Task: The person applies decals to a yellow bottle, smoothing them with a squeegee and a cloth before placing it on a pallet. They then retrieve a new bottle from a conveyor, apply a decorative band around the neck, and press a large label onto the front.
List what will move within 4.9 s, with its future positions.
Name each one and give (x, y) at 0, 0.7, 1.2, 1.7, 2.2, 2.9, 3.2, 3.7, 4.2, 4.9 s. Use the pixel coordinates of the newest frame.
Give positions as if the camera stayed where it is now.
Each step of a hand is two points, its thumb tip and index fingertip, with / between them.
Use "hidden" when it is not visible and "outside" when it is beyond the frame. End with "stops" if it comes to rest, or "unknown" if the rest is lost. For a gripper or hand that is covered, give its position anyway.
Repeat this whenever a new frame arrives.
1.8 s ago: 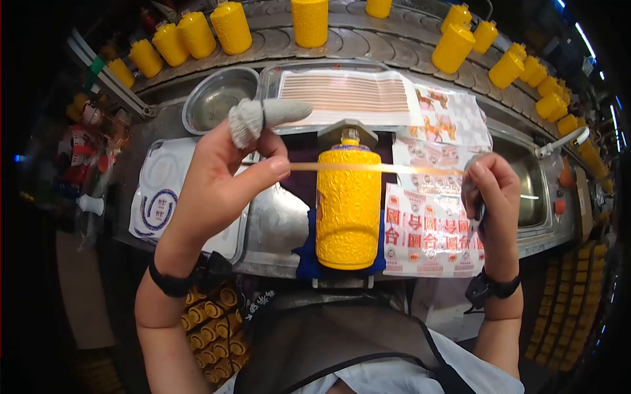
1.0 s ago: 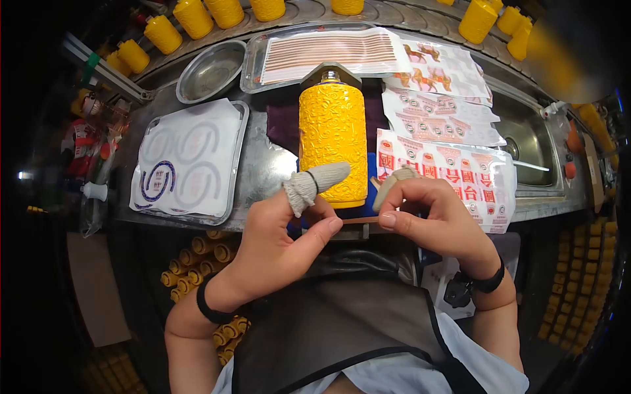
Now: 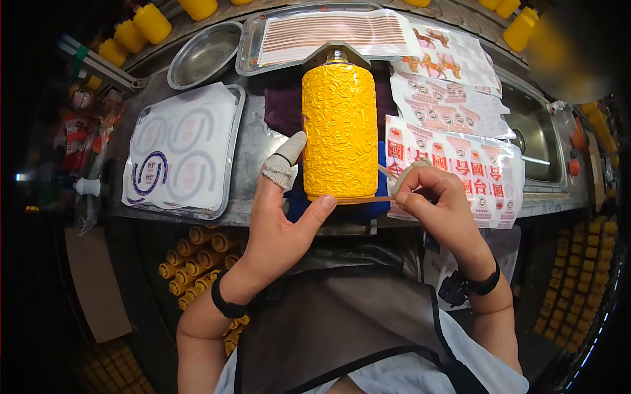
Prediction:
left hand: (328, 198)/(301, 141) (302, 216)/(291, 176) (307, 224)/(318, 204) (353, 217)/(339, 220) (322, 209)/(327, 200) (315, 204)/(312, 193) (324, 208)/(324, 196) (328, 206)/(329, 193) (348, 214)/(353, 205) (351, 212)/(352, 204)
right hand: (400, 198)/(402, 202) (396, 200)/(399, 202) (392, 193)/(396, 197) (385, 192)/(391, 195) (393, 201)/(399, 201) (388, 204)/(394, 201) (394, 200)/(400, 201) (381, 203)/(387, 202) (381, 198)/(385, 199) (378, 198)/(383, 199)

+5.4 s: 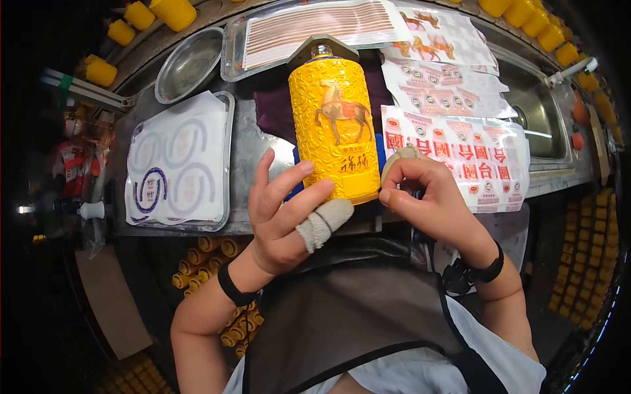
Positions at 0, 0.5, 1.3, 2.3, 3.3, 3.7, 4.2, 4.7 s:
thin gold decal strip: (366, 198) (352, 202) (344, 202) hidden (336, 204) (338, 203) (336, 205) (342, 207)
left hand: (331, 214)/(341, 207) (327, 210)/(330, 202) (317, 209)/(317, 201) (336, 213)/(342, 206) (330, 197)/(299, 146) (333, 199)/(305, 142) (333, 198)/(313, 143) (338, 200)/(308, 144)
right hand: (385, 195)/(391, 195) (376, 200)/(382, 200) (369, 201)/(384, 195) (366, 202)/(375, 181) (389, 205)/(379, 201) (383, 224)/(372, 216) (390, 207)/(379, 197) (471, 87)/(464, 76)

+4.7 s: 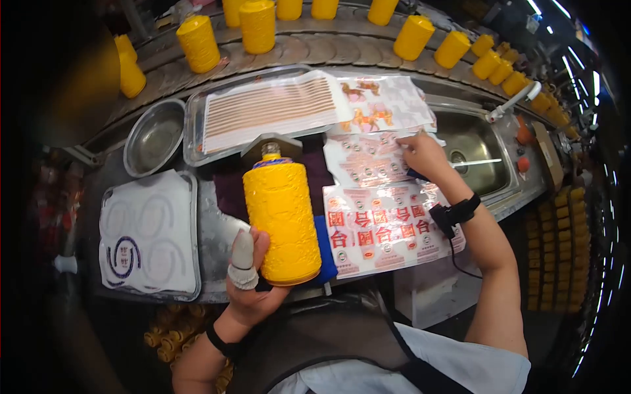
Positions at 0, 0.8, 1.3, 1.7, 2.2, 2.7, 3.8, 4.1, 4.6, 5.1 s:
red Chinese character decal: (419, 219) (419, 219) (442, 213) (445, 206) (450, 197) (463, 186) (305, 227) (266, 217) (273, 214) (279, 217)
dark blue squeegee: (416, 173) (468, 227) (468, 232) (467, 231) (472, 231) (482, 207) (403, 246) (318, 207) (338, 227) (335, 217)
right hand: (407, 152)/(400, 141) (454, 208)/(458, 199) (450, 208)/(470, 185) (446, 207)/(467, 183) (458, 201)/(464, 200) (472, 180)/(474, 184) (355, 215)/(359, 203) (278, 185)/(279, 177) (302, 196)/(311, 181) (298, 223)/(310, 187)

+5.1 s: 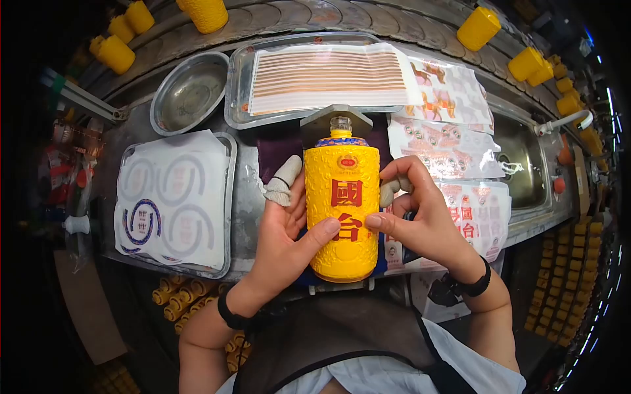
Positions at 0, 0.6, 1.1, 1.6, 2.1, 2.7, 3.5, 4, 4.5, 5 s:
dark blue squeegee: (408, 219) (399, 222) (398, 220) (397, 216) (397, 217) (398, 222) hidden hidden (396, 222) (399, 218)
right hand: (369, 219)/(383, 177) (359, 229)/(349, 169) (359, 227)/(347, 168) (360, 219)/(345, 167) (362, 219)/(350, 164) (362, 170)/(366, 142) (366, 210)/(380, 154) (366, 211)/(381, 153) (356, 222)/(379, 157) (359, 218)/(380, 158)

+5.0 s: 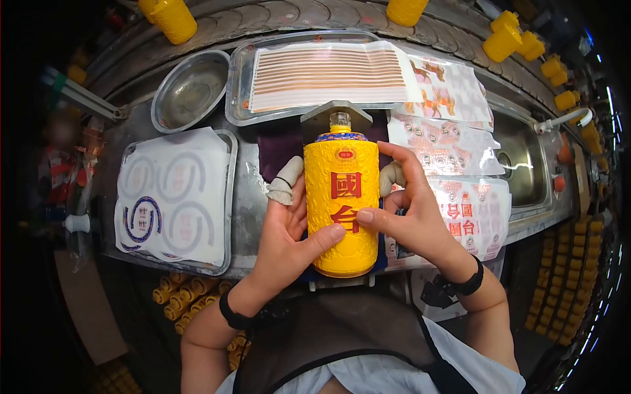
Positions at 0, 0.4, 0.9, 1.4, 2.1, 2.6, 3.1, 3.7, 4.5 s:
dark blue squeegee: (399, 213) (399, 226) (398, 226) (423, 193) (397, 214) (393, 214) (404, 161) (404, 122) (346, 275)
left hand: (343, 229)/(303, 161) (354, 225)/(310, 157) (355, 225)/(312, 156) (353, 226)/(308, 156) (350, 229)/(310, 159) (349, 226)/(308, 158) (356, 228)/(313, 157) (357, 228)/(312, 157) (314, 223)/(304, 174)
right hand: (359, 213)/(379, 153) (349, 179)/(371, 133) (351, 182)/(371, 138) (400, 139)/(392, 134) (351, 163)/(374, 145) (348, 163)/(372, 145) (402, 157)/(416, 118) (393, 131)/(403, 105) (361, 286)/(356, 286)

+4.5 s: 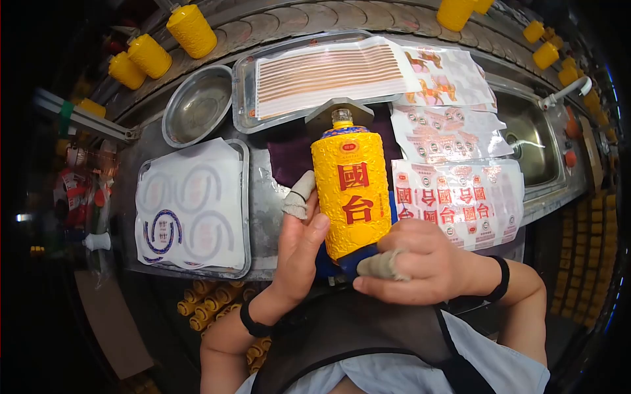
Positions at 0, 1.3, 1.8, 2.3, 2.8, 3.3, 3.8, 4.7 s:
yellow embossed bottle: (352, 192) (376, 192) (372, 195) (359, 196) (354, 198) (348, 200) (340, 198) (338, 200)
red Chinese character decal: (355, 191) (369, 189) (366, 189) (356, 192) (353, 192) (351, 193) (347, 194) (345, 194)
dark blue squeegee: (359, 262) (424, 233) (423, 231) (423, 228) (408, 203) (387, 245) (380, 165) (375, 147)
left hand: (324, 215)/(312, 171) (366, 228)/(365, 190) (364, 225)/(372, 193) (371, 252)/(380, 226) (340, 230)/(348, 200) (343, 243)/(353, 214) (327, 171)/(336, 139) (282, 184)/(290, 152)
right hand: (375, 273)/(369, 272) (394, 204)/(401, 202) (381, 214)/(392, 200) (399, 200)/(399, 194) (403, 212)/(414, 188) (400, 254)/(392, 247) (368, 164)/(373, 143) (361, 150)/(364, 133)

